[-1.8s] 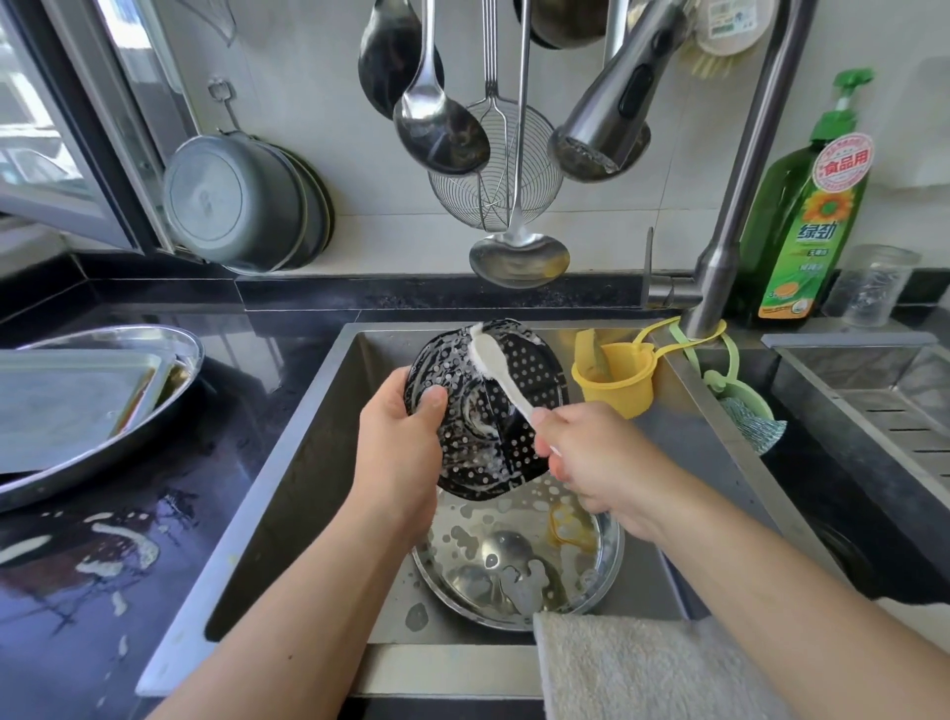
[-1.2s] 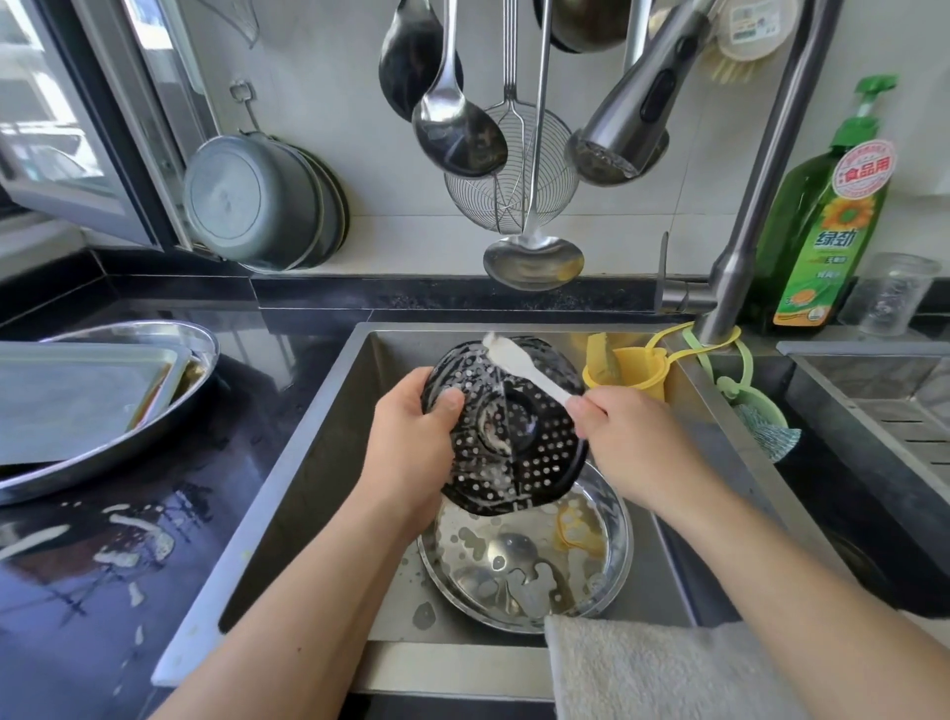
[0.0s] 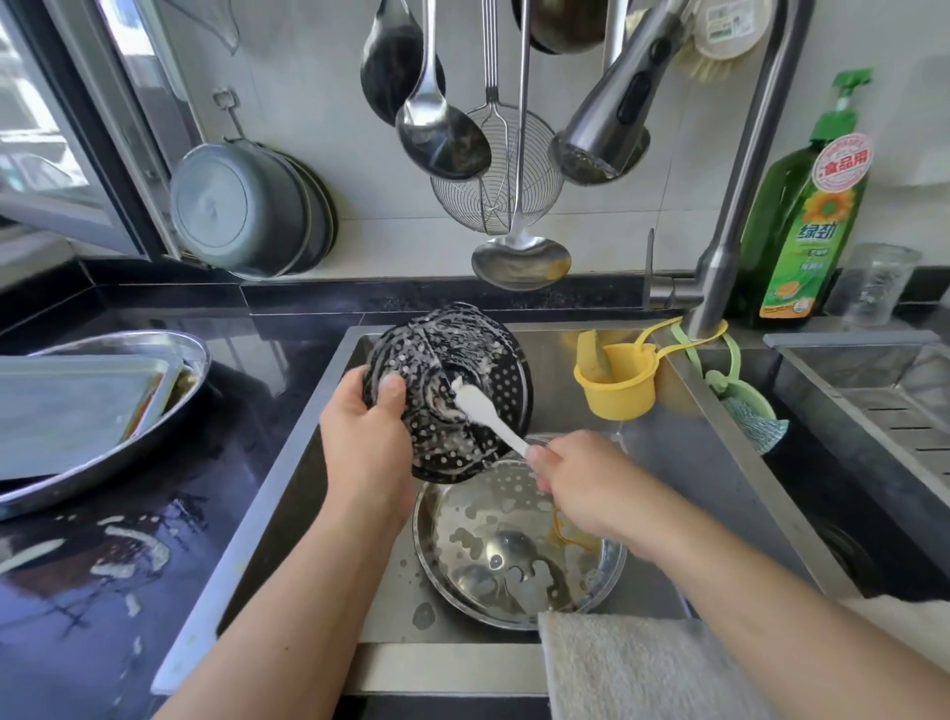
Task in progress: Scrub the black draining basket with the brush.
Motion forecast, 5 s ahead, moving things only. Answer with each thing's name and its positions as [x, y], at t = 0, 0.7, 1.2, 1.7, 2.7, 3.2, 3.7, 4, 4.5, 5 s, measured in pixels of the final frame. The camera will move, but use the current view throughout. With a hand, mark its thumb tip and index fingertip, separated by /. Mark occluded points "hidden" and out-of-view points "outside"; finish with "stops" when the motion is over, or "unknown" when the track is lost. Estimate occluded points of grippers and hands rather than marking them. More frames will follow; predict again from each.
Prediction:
black perforated draining basket: [450, 393] [474, 403] [486, 402] [438, 398] [466, 398] [471, 397] [478, 408] [494, 414] [485, 411] [496, 397]
small white cleaning brush: [493, 420] [496, 400] [509, 400] [496, 417] [486, 406] [520, 420] [524, 375] [495, 389] [507, 405] [520, 382]
left hand: [398, 380]/[413, 366] [449, 408]/[456, 384] [448, 393]/[464, 381] [403, 384]/[413, 378] [420, 386]/[434, 380] [427, 382]/[447, 373] [431, 386]/[447, 381] [450, 390]/[466, 386] [431, 387]/[446, 379] [477, 439]/[483, 398]
right hand: [531, 435]/[545, 484] [532, 422]/[544, 473] [541, 424]/[554, 469] [541, 426]/[559, 476] [525, 419]/[555, 462] [555, 431]/[577, 478] [565, 392]/[575, 449] [532, 399]/[551, 455] [544, 414]/[566, 466] [559, 395]/[579, 449]

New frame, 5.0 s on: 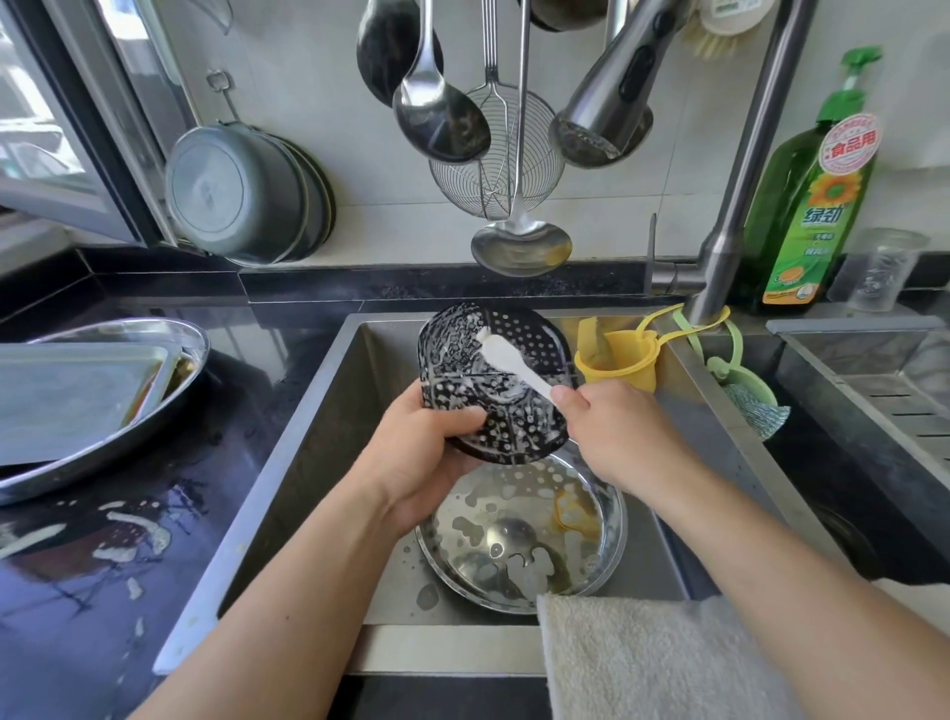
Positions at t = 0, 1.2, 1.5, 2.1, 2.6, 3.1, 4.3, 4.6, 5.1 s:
black perforated draining basket: [496, 383] [476, 391] [478, 388] [465, 398] [492, 417] [500, 428] [470, 405] [467, 405] [454, 394]
small white cleaning brush: [520, 368] [519, 361] [502, 369] [523, 380] [515, 368] [475, 374] [534, 361] [550, 354] [551, 365]
left hand: [477, 425]/[482, 384] [447, 383]/[454, 371] [449, 386]/[456, 370] [438, 379]/[452, 369] [461, 396]/[476, 388] [470, 403]/[484, 401] [440, 384]/[453, 375] [438, 382]/[452, 374] [422, 377]/[429, 368]
right hand: [559, 381]/[579, 435] [552, 381]/[551, 437] [540, 387]/[539, 442] [554, 394]/[565, 447] [551, 378]/[566, 435] [520, 386]/[535, 440] [570, 373]/[576, 426] [583, 372]/[591, 423] [586, 373]/[601, 426]

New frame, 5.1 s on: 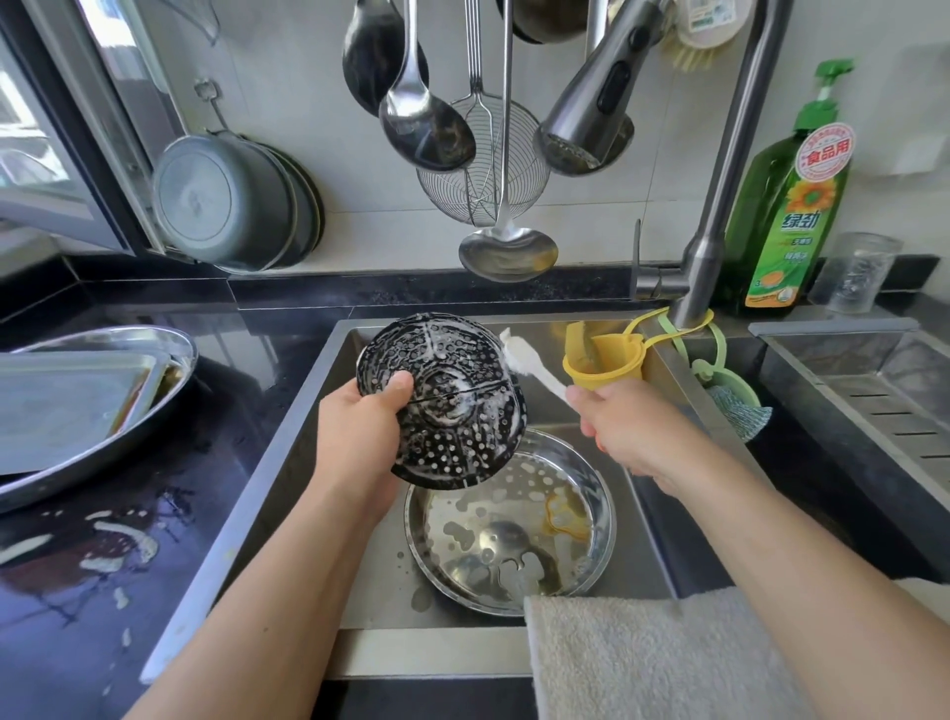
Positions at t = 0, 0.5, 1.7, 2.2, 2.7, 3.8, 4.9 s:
black perforated draining basket: [442, 399] [475, 413] [393, 368] [442, 359] [461, 371] [474, 445] [502, 535]
small white cleaning brush: [537, 370] [528, 361] [482, 416] [443, 415] [455, 405] [573, 330] [559, 358]
left hand: [410, 382]/[417, 373] [440, 388]/[451, 382] [359, 375]/[359, 359] [376, 368]/[419, 361] [411, 362]/[475, 364] [438, 443]/[449, 450] [497, 531]/[480, 522]
right hand: [572, 377]/[587, 429] [568, 375]/[584, 427] [515, 424]/[539, 476] [485, 424]/[509, 477] [493, 418]/[511, 476] [601, 352]/[596, 401] [588, 371]/[582, 411]

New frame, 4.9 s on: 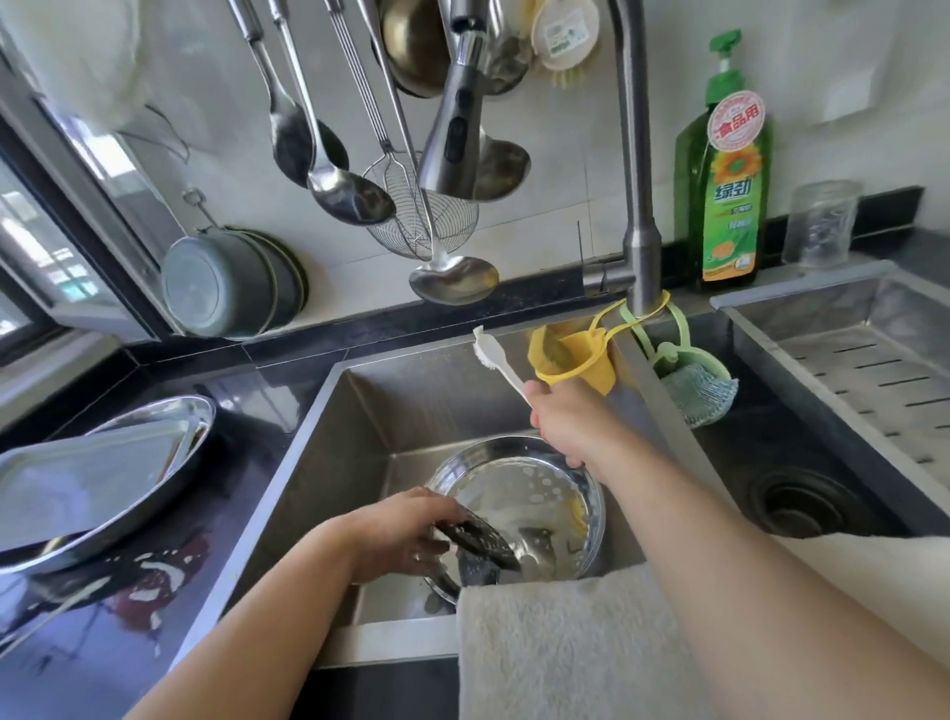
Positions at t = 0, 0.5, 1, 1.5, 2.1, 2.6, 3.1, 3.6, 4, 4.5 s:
black perforated draining basket: [475, 537] [420, 417] [432, 424] [429, 415] [433, 416] [435, 425] [440, 431] [435, 424] [421, 412] [418, 413]
small white cleaning brush: [503, 368] [463, 366] [445, 399] [461, 381] [448, 384] [470, 360] [456, 363] [459, 370] [479, 365] [467, 365]
left hand: [465, 534]/[457, 528] [391, 433]/[402, 420] [403, 418]/[415, 403] [401, 415]/[413, 398] [408, 416]/[418, 404] [417, 417]/[424, 407] [417, 420]/[425, 409] [407, 417]/[416, 403] [395, 410]/[400, 394] [390, 410]/[397, 391]
right hand: [531, 376]/[534, 413] [498, 379]/[510, 426] [477, 405]/[500, 453] [487, 391]/[501, 443] [476, 401]/[484, 451] [495, 378]/[507, 427] [490, 380]/[504, 429] [491, 387]/[505, 435] [503, 378]/[511, 426] [498, 379]/[512, 430]

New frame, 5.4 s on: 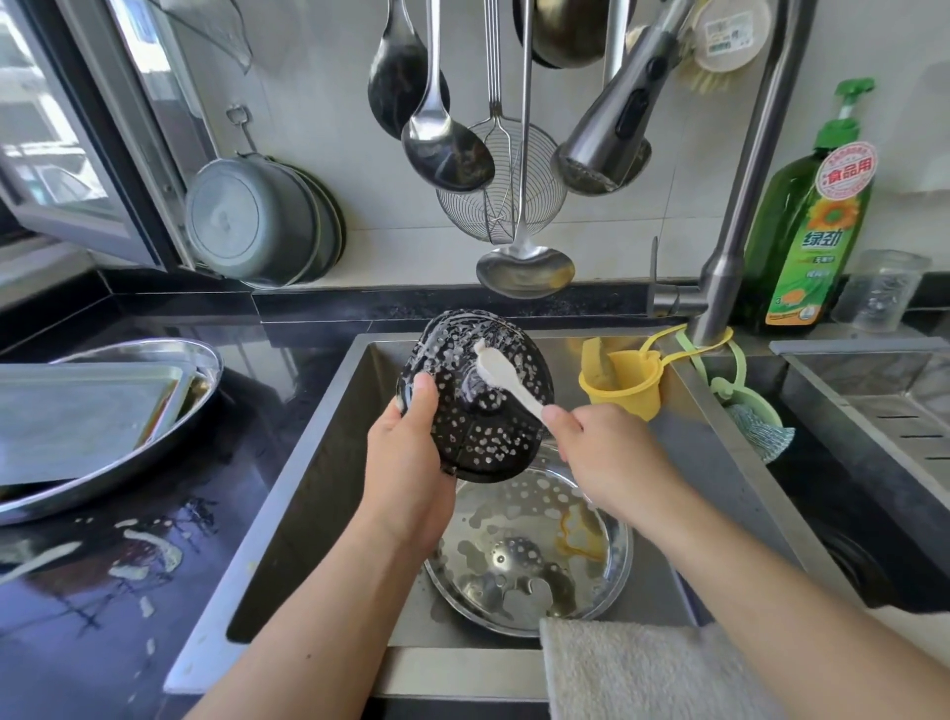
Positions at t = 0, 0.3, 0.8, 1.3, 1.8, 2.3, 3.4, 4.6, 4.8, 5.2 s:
black perforated draining basket: [477, 395] [490, 401] [464, 392] [478, 398] [460, 395] [481, 396] [493, 410] [453, 400] [444, 399] [445, 400]
small white cleaning brush: [514, 384] [480, 403] [507, 413] [540, 383] [510, 411] [550, 377] [526, 383] [550, 387] [534, 405] [540, 411]
left hand: [427, 382]/[450, 370] [434, 385]/[462, 375] [411, 382]/[436, 368] [431, 381]/[451, 371] [408, 381]/[428, 371] [436, 379]/[453, 370] [452, 380]/[468, 377] [409, 378]/[423, 371] [401, 377]/[414, 373] [401, 377]/[416, 371]
right hand: [546, 400]/[566, 461] [519, 410]/[551, 467] [551, 414]/[590, 462] [576, 392]/[607, 446] [551, 419]/[576, 476] [581, 393]/[592, 454] [568, 397]/[587, 456] [585, 405]/[606, 461] [571, 419]/[599, 472] [578, 417]/[612, 469]

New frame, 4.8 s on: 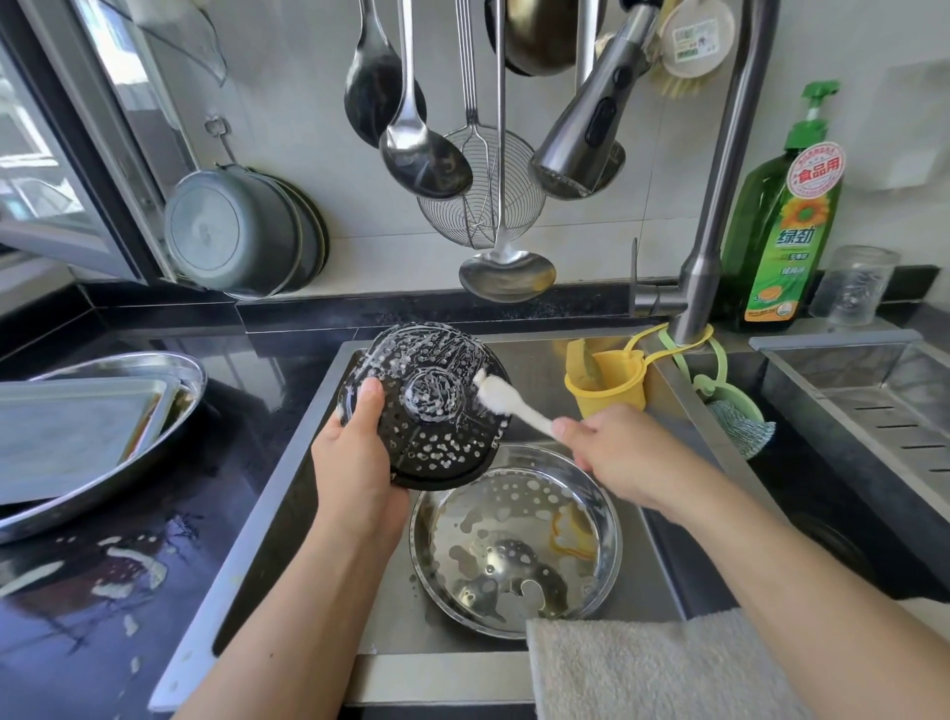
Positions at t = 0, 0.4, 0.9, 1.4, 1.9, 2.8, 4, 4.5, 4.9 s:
black perforated draining basket: [429, 405] [430, 406] [432, 406] [434, 403] [415, 397] [455, 404] [499, 432] [448, 385] [473, 408]
small white cleaning brush: [518, 408] [524, 414] [504, 426] [542, 394] [525, 404] [535, 384] [483, 407] [476, 442] [483, 433]
left hand: [385, 384]/[399, 380] [385, 385]/[400, 378] [385, 387]/[400, 377] [387, 382]/[402, 373] [372, 383]/[382, 374] [405, 385]/[421, 378] [484, 454]/[498, 417] [392, 375]/[453, 360] [385, 372]/[459, 379]
right hand: [554, 421]/[583, 473] [562, 419]/[596, 469] [541, 433]/[574, 484] [576, 405]/[602, 461] [561, 417]/[579, 469] [568, 401]/[581, 457] [519, 415]/[551, 469] [517, 441]/[557, 493] [525, 433]/[565, 483]

